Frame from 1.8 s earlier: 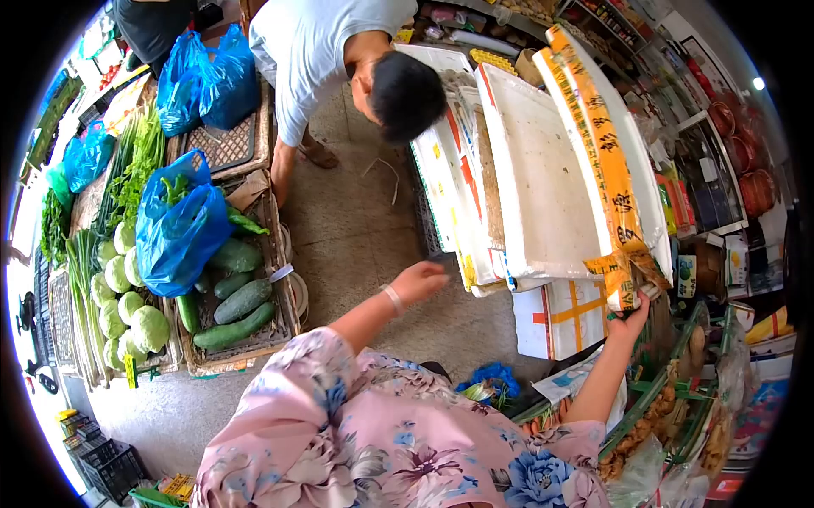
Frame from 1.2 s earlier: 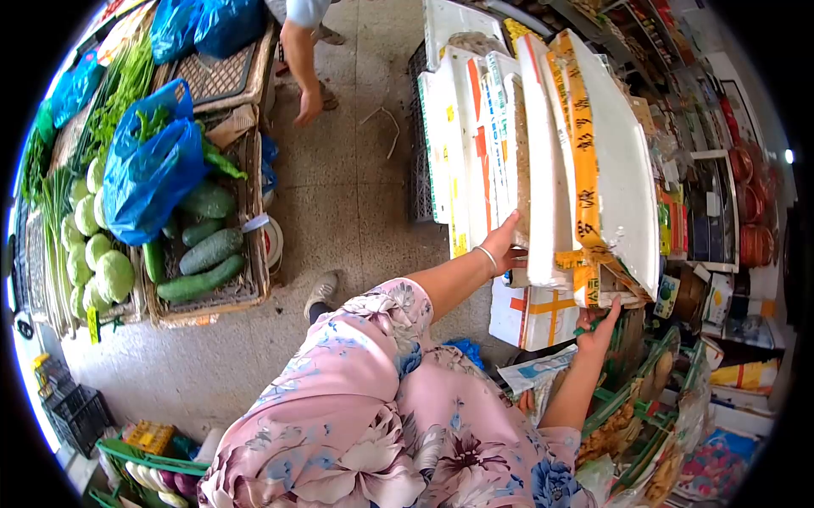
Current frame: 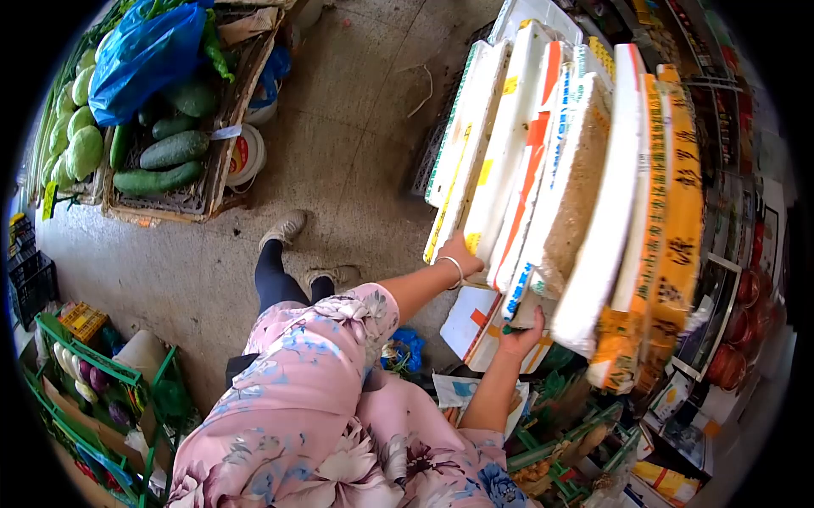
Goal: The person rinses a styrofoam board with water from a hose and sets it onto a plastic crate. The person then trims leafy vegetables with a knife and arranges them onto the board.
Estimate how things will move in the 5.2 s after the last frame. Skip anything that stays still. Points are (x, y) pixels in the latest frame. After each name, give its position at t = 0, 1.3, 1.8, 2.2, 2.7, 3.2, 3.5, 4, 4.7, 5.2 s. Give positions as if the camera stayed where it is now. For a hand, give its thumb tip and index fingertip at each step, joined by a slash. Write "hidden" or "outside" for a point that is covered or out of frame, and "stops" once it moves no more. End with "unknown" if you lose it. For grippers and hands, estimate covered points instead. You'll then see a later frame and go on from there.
white styrofoam board: (463, 159) (473, 149) (432, 125) (418, 114) (407, 114) (370, 98) (286, 55) (242, 61) (91, 234) (45, 288)
stack of taped styrofoam lids: (579, 203) (586, 209) (510, 171) (498, 165) (505, 178) (516, 172) (511, 152) (468, 300) hidden hidden
green-handled knife: (511, 330) (515, 327) (432, 293) (417, 294) (398, 294) (411, 278) hidden hidden hidden (86, 126)
left hand: (482, 266)/(463, 242) (484, 260)/(478, 237) (406, 227)/(404, 220) (390, 226)/(391, 216) (380, 229)/(390, 236) (287, 177)/(288, 169) (196, 186)/(197, 169) (167, 212)/(167, 197) (85, 322)/(89, 306) (81, 363)/(80, 350)
right hand: (541, 308)/(538, 299) (544, 309)/(543, 302) (457, 294)/(450, 280) (436, 256)/(430, 245) (438, 287)/(434, 276) (447, 270)/(443, 259) (457, 240)/(452, 227) (369, 328)/(365, 325) (246, 175)/(248, 173) (61, 128)/(68, 141)

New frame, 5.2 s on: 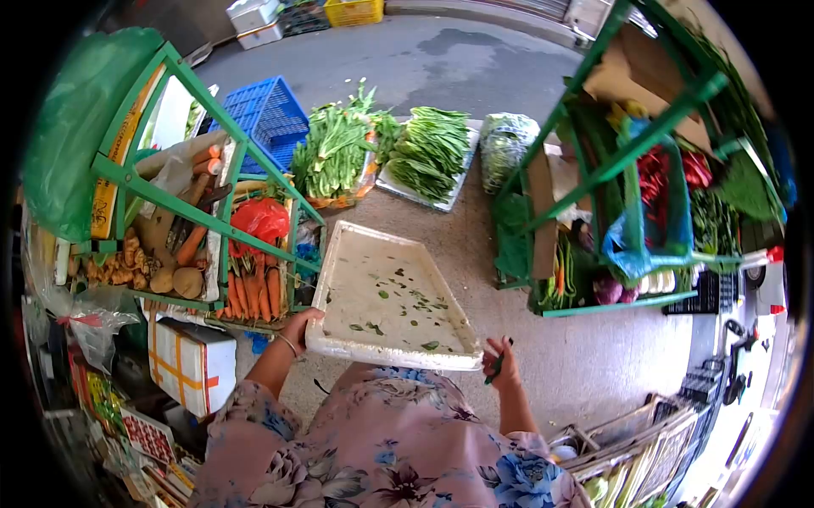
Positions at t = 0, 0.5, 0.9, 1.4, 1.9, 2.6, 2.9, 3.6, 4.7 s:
white styrofoam board: (388, 292) (351, 137) (441, 49) (432, 21) (411, 23) (472, 5) (502, 6) (566, 15) (633, 70)
green-handled knife: (497, 363) (459, 200) (475, 106) (445, 59) (428, 46) (472, 15) (488, 15) (548, 24) (627, 63)
left hand: (321, 313)/(326, 312) (287, 162)/(301, 168) (308, 181)/(308, 189) (297, 166)/(298, 172) (289, 73)/(289, 77) outside outside (556, 11)/(560, 8) (626, 63)/(627, 63)
right hand: (505, 338)/(488, 341) (449, 178)/(447, 182) (481, 87)/(470, 86) (451, 45)/(446, 44) (432, 36)/(430, 40) (477, 11)/(477, 15) (492, 12)/(493, 16) (558, 26)/(556, 28) (636, 70)/(636, 77)

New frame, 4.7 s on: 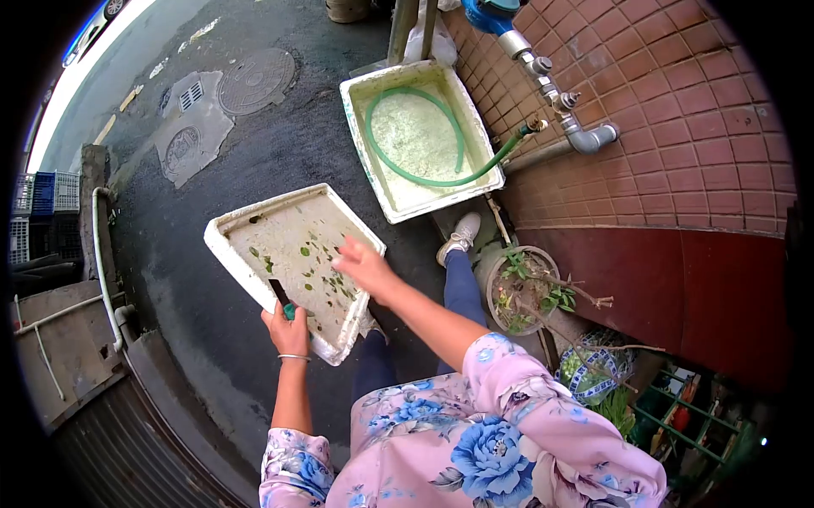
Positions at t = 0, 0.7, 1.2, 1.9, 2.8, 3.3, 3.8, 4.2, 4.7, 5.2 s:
white styrofoam board: (301, 262) (310, 185) (313, 181) (309, 204) (301, 188) (277, 177) (274, 184) (281, 184) (292, 175) (292, 168)
green-handled knife: (285, 301) (278, 210) (275, 199) (279, 219) (264, 216) (252, 210) (254, 214) (257, 212) (267, 198) (272, 189)
green hose: (426, 182) (426, 182) (426, 182) (425, 191) (429, 136) (382, 134) (397, 149) (402, 154) (440, 168) (442, 160)
left hand: (300, 307)/(288, 301) (291, 211)/(288, 211) (287, 199)/(286, 199) (280, 214)/(275, 219) (273, 211)/(271, 210) (263, 203)/(261, 206) (265, 207)/(262, 209) (267, 204)/(266, 207) (275, 188)/(274, 191) (282, 180)/(280, 183)
right hand: (334, 262)/(346, 238) (538, 130)/(531, 112) (538, 123)/(526, 116) (460, 169)/(457, 159) (354, 173)/(345, 166) (277, 180)/(290, 188) (293, 178)/(300, 187) (307, 198)/(320, 207) (359, 204)/(361, 210) (353, 179)/(359, 189)

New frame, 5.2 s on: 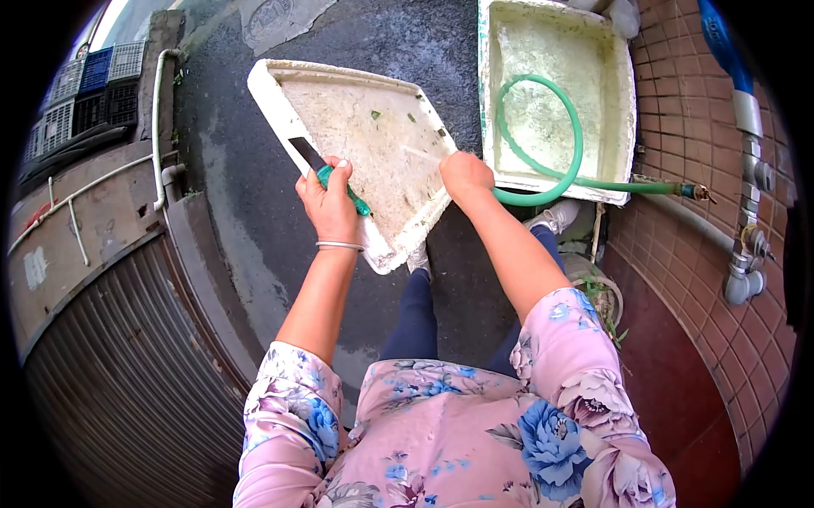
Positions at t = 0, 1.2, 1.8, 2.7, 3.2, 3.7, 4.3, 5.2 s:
white styrofoam board: (360, 146) (376, 153) (448, 110) (472, 158) (467, 336) (494, 497) outside (603, 450)
green-handled knife: (324, 174) (339, 182) (389, 135) (409, 141) (384, 307) (460, 489) outside (554, 459)
green hose: (571, 175) (571, 167) (629, 191) (629, 191) (629, 191) (629, 191) (629, 191) hidden
small faucet handle: (706, 193) (706, 193) (706, 193) (684, 197) (705, 187) (705, 187) hidden hidden
left hand: (341, 165)/(339, 164) (356, 172)/(351, 172) (404, 127)/(397, 127) (440, 144)/(424, 139) (407, 315)/(406, 292) (467, 491)/(467, 484) outside (553, 459)/(557, 458)
right hand: (450, 159)/(454, 169) (475, 129)/(476, 136) (628, 181)/(647, 167) (714, 226)/(717, 226) (452, 439)/(453, 435) (400, 484)/(401, 481) outside/(467, 506) (506, 493)/(504, 490)

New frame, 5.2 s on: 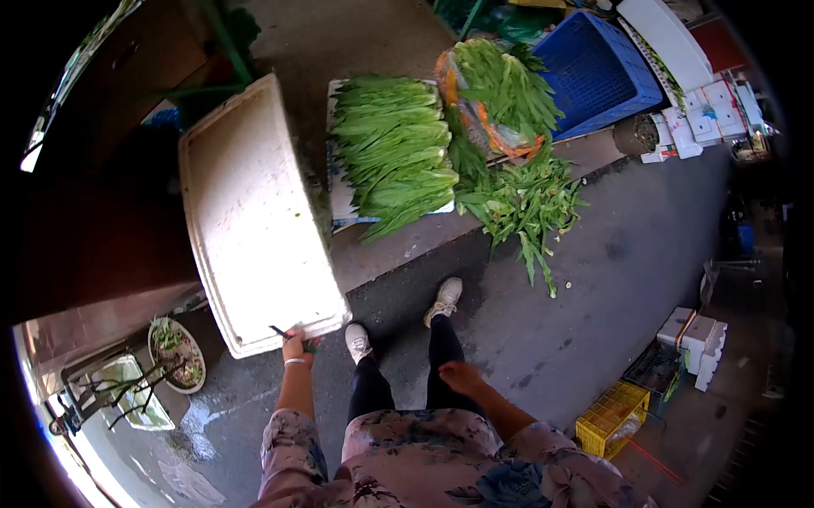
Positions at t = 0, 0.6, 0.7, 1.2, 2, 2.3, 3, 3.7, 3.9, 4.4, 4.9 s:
white styrofoam board: (254, 222) (293, 191) (296, 192) (357, 231) (418, 371) (403, 428) outside (399, 473) (402, 434) (417, 390) (413, 374)
green-handled knife: (291, 339) (378, 315) (382, 310) (535, 315) (560, 419) (514, 467) outside (499, 501) (495, 474) (522, 383) (535, 307)
blue plastic crate: (594, 76) (594, 76) (594, 76) (600, 72) (635, 162) (626, 226) (471, 391) (395, 347) (424, 328) (390, 316) (390, 316)
left hand: (302, 332)/(293, 329) (378, 301)/(369, 303) (383, 296)/(377, 297) (529, 302)/(521, 300) (554, 412)/(544, 414) (508, 465)/(501, 465) outside (500, 495)/(500, 501) (494, 468)/(496, 473) (523, 374)/(517, 376) (536, 305)/(515, 308)
right hand: (441, 374)/(442, 370) (572, 231)/(568, 232) (599, 213)/(597, 210) (643, 80)/(651, 69) (703, 158)/(703, 151) (716, 205)/(713, 206) (554, 425)/(551, 419) (458, 328)/(459, 333) (466, 326)/(467, 316) (487, 340)/(468, 333) (541, 312)/(530, 309)

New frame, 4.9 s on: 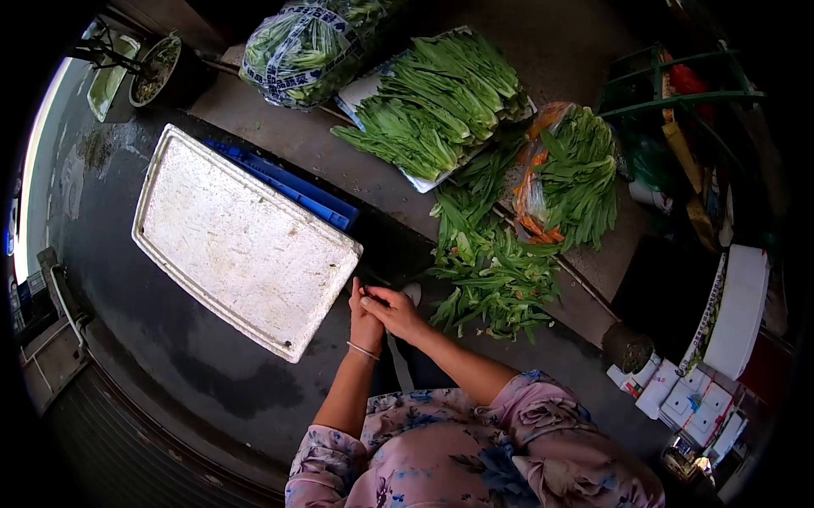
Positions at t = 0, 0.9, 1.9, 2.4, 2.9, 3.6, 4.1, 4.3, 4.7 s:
bunch of long leafy greens: (455, 89) (464, 95) (462, 106) (461, 108) (487, 89) (303, 252) (267, 252) (279, 282) (331, 281)
left hand: (375, 299)/(357, 277) (466, 118)/(464, 123) (462, 80)/(465, 100) (458, 98)/(457, 112) (465, 90)/(473, 96) (273, 319)/(254, 305) (253, 325)/(242, 315) (273, 341)/(263, 326) (303, 301)/(311, 283)
right hand: (364, 300)/(363, 290) (517, 65)/(527, 73) (490, 63)/(510, 75) (486, 81)/(503, 86) (512, 82)/(508, 86) (288, 249)/(278, 236) (253, 289)/(249, 281) (254, 311)/(233, 298) (279, 270)/(268, 265)

